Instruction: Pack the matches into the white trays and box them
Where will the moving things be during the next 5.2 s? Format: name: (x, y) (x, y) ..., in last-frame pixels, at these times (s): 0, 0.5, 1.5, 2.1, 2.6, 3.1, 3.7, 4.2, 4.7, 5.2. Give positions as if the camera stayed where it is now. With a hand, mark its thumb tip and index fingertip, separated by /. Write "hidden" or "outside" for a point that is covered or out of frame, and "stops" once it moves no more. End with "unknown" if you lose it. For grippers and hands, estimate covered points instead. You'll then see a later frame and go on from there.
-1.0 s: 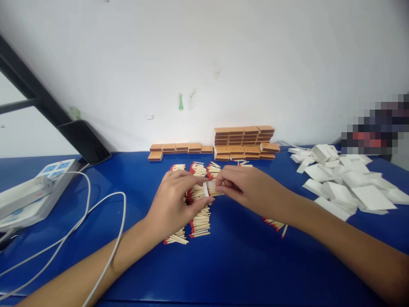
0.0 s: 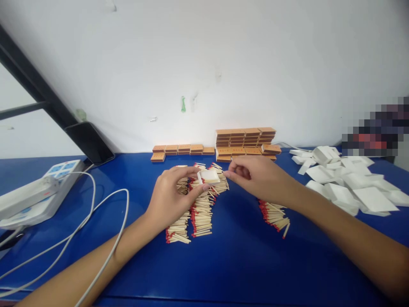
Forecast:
white matchbox tray: (208, 177) (207, 176) (206, 178) (211, 184) (220, 198) (216, 191) (217, 190) (218, 194) (222, 193) (213, 180)
left hand: (208, 185)/(202, 172) (207, 184)/(200, 171) (207, 186)/(201, 173) (211, 192)/(206, 178) (220, 209)/(221, 189) (217, 201)/(215, 183) (216, 198)/(216, 182) (219, 205)/(220, 185) (221, 204)/(219, 184) (212, 190)/(207, 174)
right hand: (225, 174)/(233, 180) (223, 184)/(230, 186) (230, 185)/(234, 185) (223, 187)/(230, 186) (221, 193)/(229, 193) (222, 191)/(226, 192) (234, 189)/(240, 190) (220, 180)/(223, 182) (223, 167)/(227, 171) (224, 177)/(223, 181)

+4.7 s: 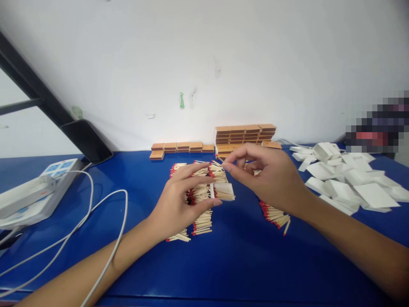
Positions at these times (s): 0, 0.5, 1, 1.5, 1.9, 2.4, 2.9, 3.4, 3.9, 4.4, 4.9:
white matchbox tray: (222, 191) (213, 178) (204, 169) (206, 171) (206, 172) (208, 172) (211, 178) (207, 175) (208, 177) (214, 183) (213, 183)
red-tipped match: hidden hidden hidden hidden hidden hidden hidden (245, 204) (232, 185) hidden hidden
left hand: (221, 202)/(219, 181) (212, 188)/(207, 172) (204, 177)/(196, 163) (204, 178)/(198, 165) (204, 180)/(200, 167) (205, 180)/(200, 167) (210, 186)/(203, 171) (206, 183)/(200, 170) (209, 185)/(201, 172) (214, 191)/(208, 176) (213, 191)/(207, 176)
right hand: (223, 165)/(227, 169) (224, 175)/(223, 178) (220, 190)/(228, 191) (229, 193)/(232, 197) (227, 191)/(227, 194) (228, 191)/(228, 196) (226, 175)/(229, 180) (246, 199)/(238, 195) (234, 184)/(238, 187) (221, 179)/(220, 181) (221, 182)/(224, 186)

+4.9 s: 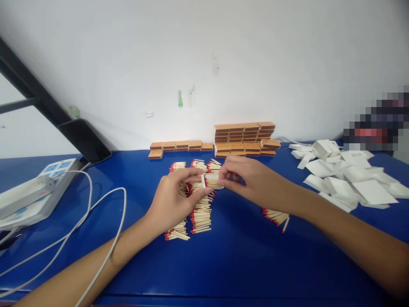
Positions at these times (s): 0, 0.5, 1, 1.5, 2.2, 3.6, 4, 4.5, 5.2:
white matchbox tray: (212, 181) (203, 169) (204, 172) (214, 183) (204, 170) (206, 173) (206, 174) (215, 186) (215, 182)
left hand: (212, 189)/(206, 174) (204, 177)/(197, 166) (203, 179)/(196, 168) (212, 192)/(208, 176) (204, 178)/(197, 167) (206, 181)/(199, 169) (206, 182)/(199, 171) (214, 195)/(211, 178) (214, 191)/(208, 175)
right hand: (220, 180)/(223, 184) (225, 185)/(226, 187) (229, 182)/(232, 184) (222, 176)/(224, 180) (228, 188)/(230, 190) (225, 192)/(233, 194) (230, 183)/(236, 187) (219, 183)/(225, 186) (220, 177)/(225, 182)

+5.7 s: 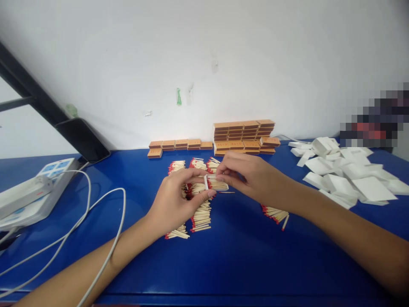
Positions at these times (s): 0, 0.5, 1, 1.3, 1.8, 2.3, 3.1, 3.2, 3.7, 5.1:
white matchbox tray: (215, 182) (206, 172) (208, 174) (208, 175) (207, 174) (215, 184) (207, 174) (207, 173) (207, 173) (215, 184)
left hand: (216, 192)/(210, 175) (206, 179)/(199, 169) (207, 182)/(201, 170) (207, 182)/(201, 171) (207, 182)/(199, 171) (214, 193)/(210, 176) (206, 182)/(199, 170) (206, 182)/(199, 170) (206, 181)/(198, 170) (216, 193)/(210, 177)
right hand: (218, 177)/(221, 181) (227, 184)/(230, 189) (227, 185)/(230, 188) (234, 189)/(235, 192) (232, 187)/(236, 191) (221, 179)/(224, 184) (231, 182)/(236, 185) (235, 181)/(239, 185) (240, 195)/(243, 198) (217, 180)/(225, 185)

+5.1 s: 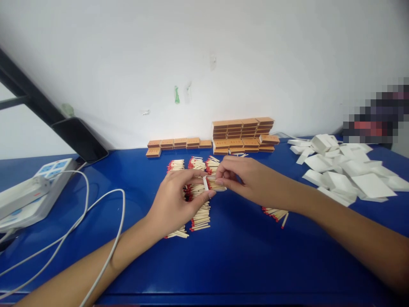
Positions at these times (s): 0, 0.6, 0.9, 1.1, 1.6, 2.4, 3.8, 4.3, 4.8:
white matchbox tray: (214, 182) (203, 169) (203, 169) (203, 171) (211, 178) (205, 173) stops
left hand: (215, 192)/(209, 176) (204, 177)/(197, 169) (203, 176)/(195, 167) (204, 177)/(196, 169) (211, 187)/(204, 174) (205, 179)/(197, 170) (206, 182)/(197, 171) stops
right hand: (216, 179)/(224, 184) (224, 173)/(227, 177) (228, 185)/(229, 188) (232, 185)/(233, 188) (224, 172)/(226, 176) (226, 181)/(227, 185) (234, 183)/(236, 186) (238, 185)/(239, 189) (243, 189)/(245, 191)

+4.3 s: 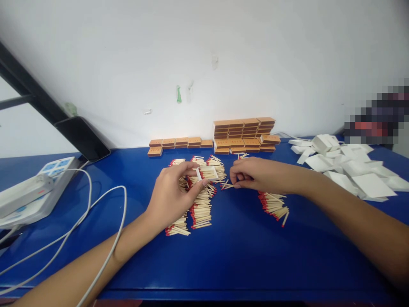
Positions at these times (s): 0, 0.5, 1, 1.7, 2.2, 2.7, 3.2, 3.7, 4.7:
white matchbox tray: (207, 173) (207, 174) (208, 175) (215, 179) (214, 177) (208, 172) stops
red-tipped match: hidden hidden (220, 196) (220, 196) (220, 196) (220, 196) (225, 196) (219, 211) hidden
red-tipped match: (228, 187) (226, 188) (232, 176) (230, 196) (228, 214) (228, 214) (228, 214) (228, 214) (225, 193)
left hand: (207, 181)/(199, 169) (208, 182)/(200, 170) (208, 183)/(201, 171) (212, 187)/(207, 172) (213, 186)/(206, 172) (209, 179)/(200, 168) stops
right hand: (239, 184)/(240, 188) (244, 188)/(246, 190) (239, 176)/(243, 176) (226, 177)/(230, 178) (226, 174)/(228, 177) (223, 203)/(235, 202) (232, 191)/(232, 196) (231, 215)/(232, 215) (229, 190)/(233, 195)

